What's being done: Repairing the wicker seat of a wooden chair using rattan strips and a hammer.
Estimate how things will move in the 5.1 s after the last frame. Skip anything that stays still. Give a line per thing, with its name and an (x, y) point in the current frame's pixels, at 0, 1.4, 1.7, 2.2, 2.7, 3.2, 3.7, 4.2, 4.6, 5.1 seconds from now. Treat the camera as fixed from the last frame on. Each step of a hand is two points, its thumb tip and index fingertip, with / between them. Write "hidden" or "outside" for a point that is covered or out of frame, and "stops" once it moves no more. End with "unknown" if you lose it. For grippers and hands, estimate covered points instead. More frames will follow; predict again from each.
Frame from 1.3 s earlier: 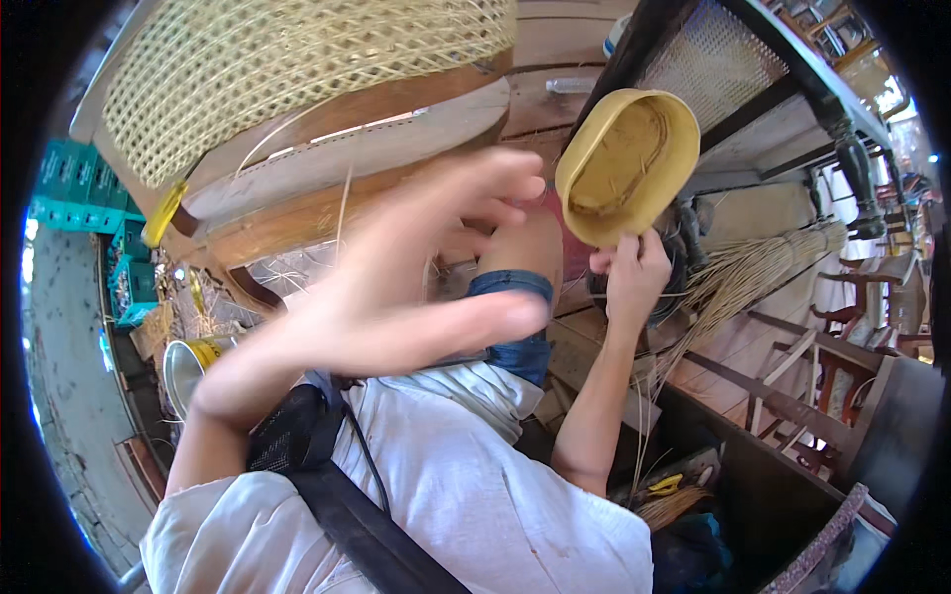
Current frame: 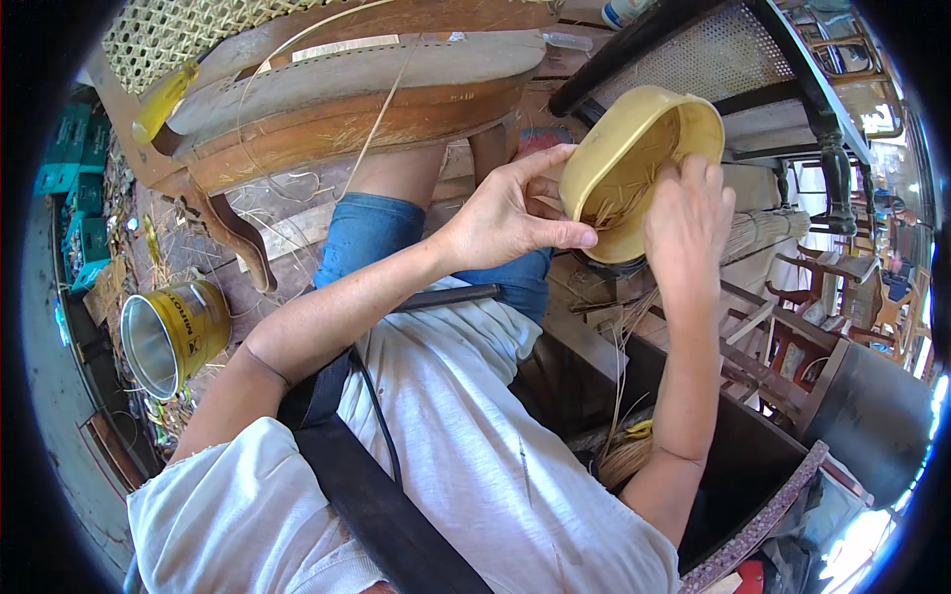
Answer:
yellow oval plastic tub: (639, 166) (629, 169) (635, 174) (662, 165) (677, 169) (672, 167) (673, 178) (671, 200) (672, 190) (666, 184)
bunch of small wooden pegs: (620, 205) (601, 200) (622, 223) (651, 210) (629, 215) (606, 220) (610, 229) (606, 241) hidden hidden
left hand: (592, 240)/(583, 152) (587, 230)/(582, 166) (597, 219)/(595, 216) (637, 190)/(645, 202) (640, 202)/(648, 215) (633, 206)/(646, 220) (642, 214)/(633, 218) (627, 236)/(630, 242) (624, 232)/(627, 230) (635, 230)/(637, 226)
right hand: (667, 190)/(671, 188) (613, 223)/(619, 226) (642, 204)/(651, 208) (658, 193)/(652, 206) (606, 213)/(618, 201) (609, 229)/(617, 204) (624, 233)/(623, 221) (681, 215)/(677, 189) (664, 254)/(649, 240) (643, 235)/(660, 233)

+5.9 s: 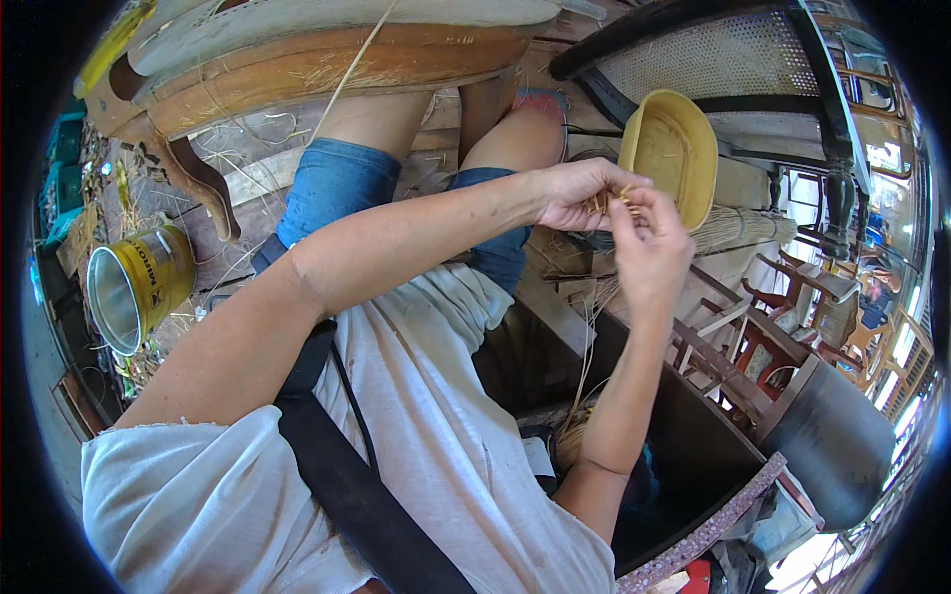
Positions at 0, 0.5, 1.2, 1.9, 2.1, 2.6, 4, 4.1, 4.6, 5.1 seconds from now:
yellow oval plastic tub: (670, 156) (673, 169) (672, 183) (696, 184) (652, 170) (513, 141) hidden hidden hidden hidden
bunch of small wooden pegs: (606, 203) (600, 211) (602, 220) (570, 203) (499, 182) (379, 177) (399, 147) (408, 138) hidden hidden
small wooden peg: hidden hidden hidden hidden hidden hidden hidden hidden (429, 83) (354, 218)
left hand: (644, 179)/(651, 196) (643, 190)/(638, 205) (649, 203)/(644, 220) (617, 170)/(615, 207) (552, 147)/(525, 180) (416, 117)/(392, 160) (404, 61)/(452, 75) (411, 46)/(445, 64) (172, 225)/(231, 257) (333, 292)/(334, 173)
right hand: (617, 203)/(629, 192) (616, 225)/(623, 199) (621, 231)/(623, 215) (711, 226)/(698, 226) (657, 202)/(650, 201) (517, 173)/(522, 178) (435, 115)/(442, 100) (432, 86)/(434, 70) (458, 52)/(473, 3) (355, 233)/(418, 100)

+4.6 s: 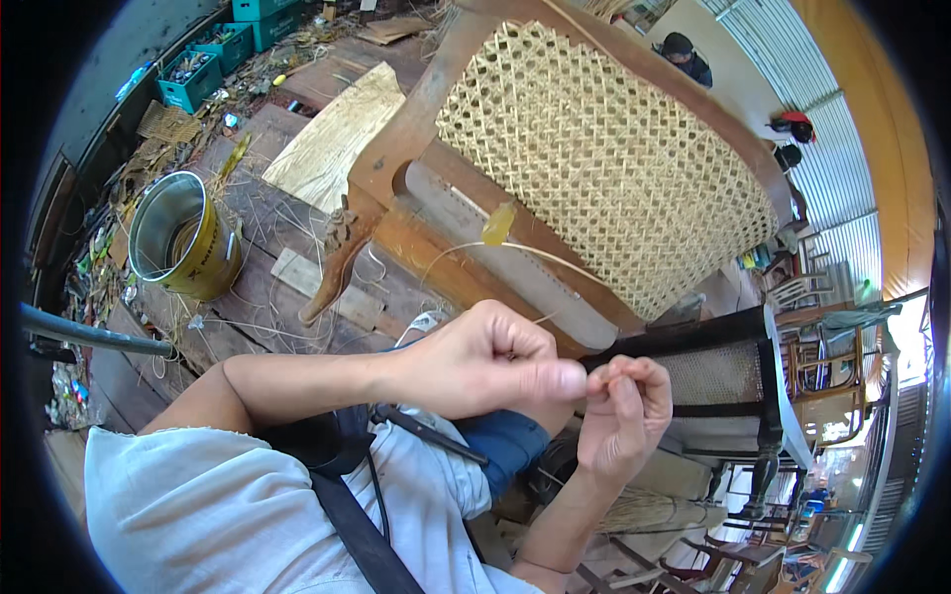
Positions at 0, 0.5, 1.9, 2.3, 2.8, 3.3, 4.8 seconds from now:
small wooden peg: (606, 385) (549, 411) (578, 376) (576, 356) (593, 314) (605, 273) hidden
left hand: (569, 385)/(540, 400) (517, 434)/(561, 393) (559, 384)/(571, 368) (561, 364)/(567, 352) (575, 328)/(580, 314) (583, 277)/(587, 258) unknown
right hand: (621, 382)/(630, 368) (548, 417)/(587, 382) (583, 380)/(583, 373) (581, 359)/(580, 353) (594, 318)/(592, 314) (616, 279)/(620, 275) (614, 269)/(624, 261)

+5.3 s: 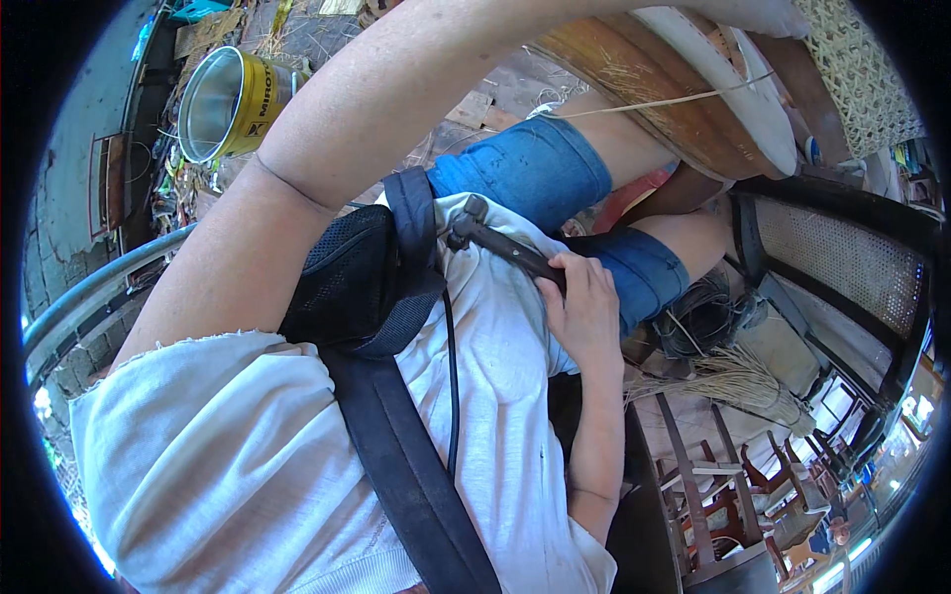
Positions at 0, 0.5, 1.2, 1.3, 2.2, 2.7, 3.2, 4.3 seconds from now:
small dark hammer: (517, 252) (799, 180) (838, 197) (829, 201) (562, 266) stops
small wooden peg: hidden hidden hidden hidden hidden (690, 212) (735, 188) (780, 149)
left hand: (793, 16)/outside (777, 23)/(740, 9) (785, 28)/(753, 2) (784, 26)/(752, 1) (660, 97)/(718, 164) (669, 111)/(692, 163) (696, 207)/(750, 172) (753, 158)/(772, 129)
right hand: (543, 283)/(557, 262) (755, 202)/(751, 189) (790, 214)/(788, 209) (783, 202)/(783, 202) (651, 233)/(664, 219) (697, 214)/(694, 198) (738, 208)/(750, 186) (789, 173)/(774, 148)

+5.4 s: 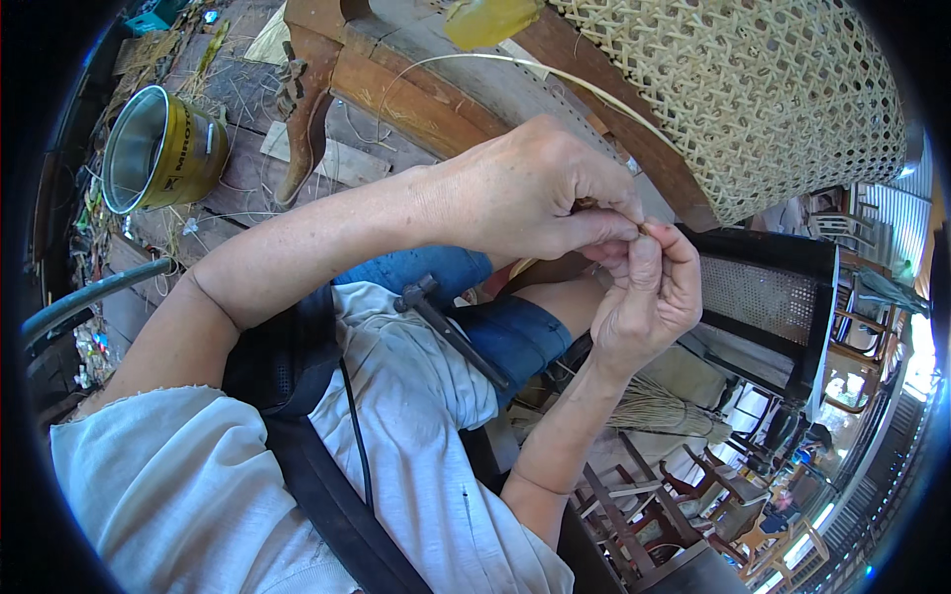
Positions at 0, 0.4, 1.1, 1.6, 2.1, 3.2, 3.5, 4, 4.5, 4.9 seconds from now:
small dark hammer: (450, 336) (450, 336) (450, 336) (450, 336) (643, 259) (450, 312) (459, 324) stops
small wooden peg: (643, 227) (677, 151) (679, 139) hidden hidden hidden hidden hidden hidden hidden
left hand: (619, 237)/(626, 222) (640, 170)/(666, 137) (667, 121)/(668, 112) (657, 110)/(638, 94) (664, 110)/(643, 96) (573, 143)/(596, 221) (547, 153)/(594, 227) (554, 164)/(587, 243) (562, 282)/(605, 246) (551, 286)/(602, 266)
right hand: (645, 241)/(645, 226) (685, 169)/(688, 164) (682, 155)/(688, 150) (553, 256)/(579, 243) (600, 279)/(605, 279) (447, 318)/(470, 308) (541, 305)/(557, 289) (592, 275)/(588, 258) (606, 266)/(640, 242) (590, 273)/(636, 227)

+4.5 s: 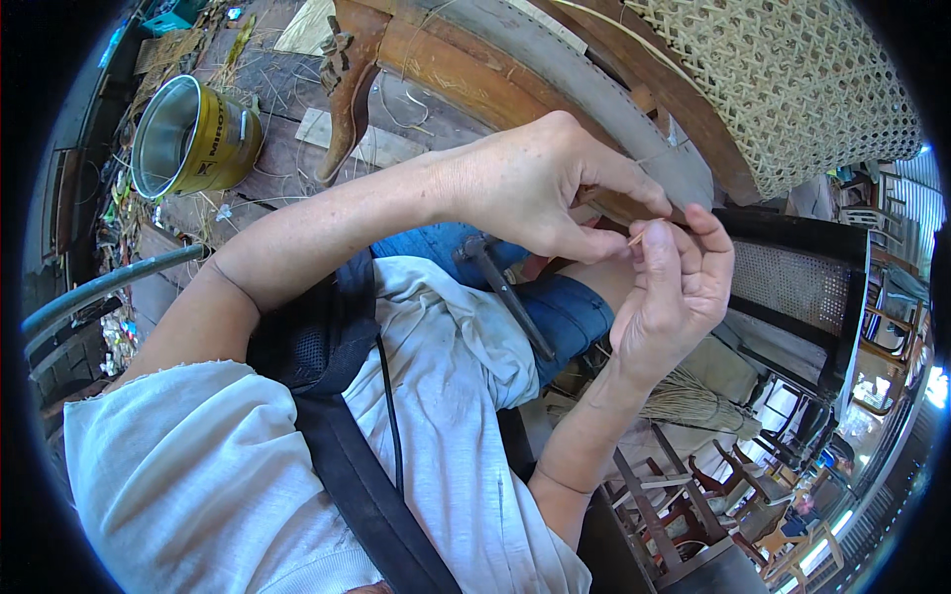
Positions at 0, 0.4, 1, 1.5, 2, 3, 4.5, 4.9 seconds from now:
small dark hammer: (507, 296) (507, 296) (507, 296) (507, 296) (507, 296) (507, 296) (710, 174) (488, 291)
small wooden peg: (636, 238) (634, 230) (663, 212) (673, 167) (710, 99) (714, 96) hidden hidden
left hand: (618, 243)/(658, 208) (606, 248)/(656, 228) (640, 230)/(669, 198) (647, 179)/(655, 161) (679, 93)/(686, 74) (699, 74)/(690, 59) (705, 74)/(685, 62) (604, 69)/(643, 146)
right hand: (660, 228)/(691, 206) (645, 234)/(686, 193) (668, 229)/(682, 196) (678, 171)/(677, 165) (720, 116)/(726, 116) (717, 104)/(719, 104) (676, 198)/(685, 218) (489, 303)/(516, 286)

